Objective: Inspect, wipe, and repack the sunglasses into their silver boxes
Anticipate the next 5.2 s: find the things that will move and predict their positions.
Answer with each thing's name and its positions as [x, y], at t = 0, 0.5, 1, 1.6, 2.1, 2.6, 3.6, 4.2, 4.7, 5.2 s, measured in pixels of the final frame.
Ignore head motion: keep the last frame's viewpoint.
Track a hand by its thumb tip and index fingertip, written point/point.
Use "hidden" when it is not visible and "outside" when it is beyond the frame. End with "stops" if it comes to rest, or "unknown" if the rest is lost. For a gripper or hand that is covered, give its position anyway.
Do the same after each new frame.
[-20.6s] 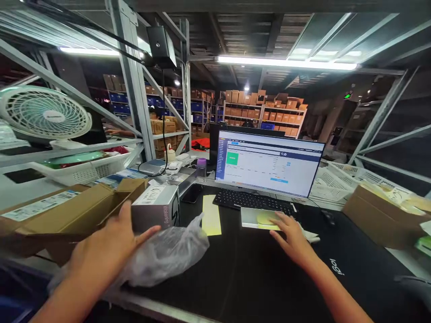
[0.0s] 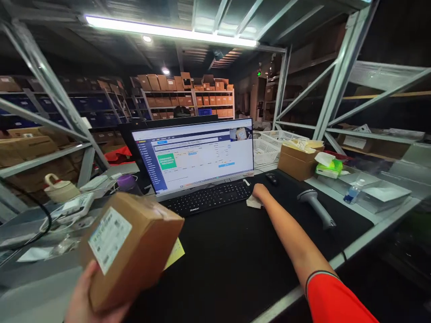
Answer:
brown cardboard parcel marked 1910: hidden hidden [192, 271] [198, 268] [191, 262] [191, 261] [200, 254] [193, 262] stops
black utility knife: hidden hidden [241, 215] [238, 233] [182, 229] [189, 237] [215, 215] [222, 212] [252, 228] [246, 215]
right hand: [245, 189]/[249, 187] [258, 181]/[258, 182] [236, 217]/[235, 215] [227, 264]/[220, 235] [195, 229]/[192, 231] [202, 232]/[199, 241] [203, 231]/[207, 220] [214, 221]/[214, 214] [258, 233]/[243, 227] [259, 212]/[245, 210]

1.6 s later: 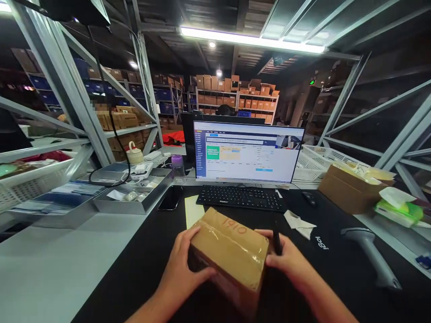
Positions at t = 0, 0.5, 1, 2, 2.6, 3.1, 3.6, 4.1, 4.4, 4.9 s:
brown cardboard parcel marked 1910: [230, 256] [227, 246] [228, 247] [233, 243] [226, 248] [226, 248] [226, 247] [223, 258] [239, 263] [239, 263]
black utility knife: [277, 240] [223, 214] [228, 224] [252, 213] [258, 213] [291, 241] [282, 226] [313, 235] [263, 300] [247, 306]
left hand: [210, 261]/[200, 228] [203, 261]/[212, 250] [208, 264]/[212, 250] [232, 261]/[219, 242] [221, 291]/[227, 272] [234, 229]/[241, 215] [239, 220]/[238, 221] [220, 228]/[223, 200] [231, 236]/[226, 210] [227, 233]/[223, 203]
right hand: [264, 265]/[254, 234] [235, 219]/[230, 220] [241, 224]/[236, 231] [241, 224]/[242, 215] [250, 218]/[248, 212] [298, 249]/[281, 237] [299, 228]/[282, 221] [314, 244]/[303, 226] [295, 308]/[266, 283] [276, 320]/[247, 292]

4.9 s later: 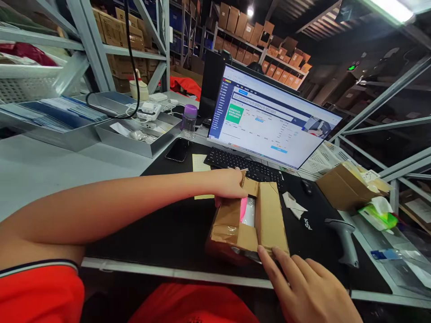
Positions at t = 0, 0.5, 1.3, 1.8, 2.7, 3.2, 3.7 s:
brown cardboard parcel marked 1910: [248, 224] [248, 223] [248, 218] [233, 220] [245, 201] [243, 210] [262, 223]
black utility knife: [259, 258] [257, 261] [268, 240] [312, 220] hidden hidden hidden
left hand: [243, 197]/[239, 169] [243, 197]/[239, 169] [239, 190]/[243, 181] [216, 192]/[216, 164] [237, 184]/[243, 169] [235, 159]/[239, 177] [245, 164]/[248, 177]
right hand: [285, 273]/[260, 248] [280, 283]/[259, 251] [294, 273]/[274, 243] [309, 230]/[300, 215] [273, 196]/[270, 197] [237, 238]/[243, 247] [285, 258]/[274, 253]

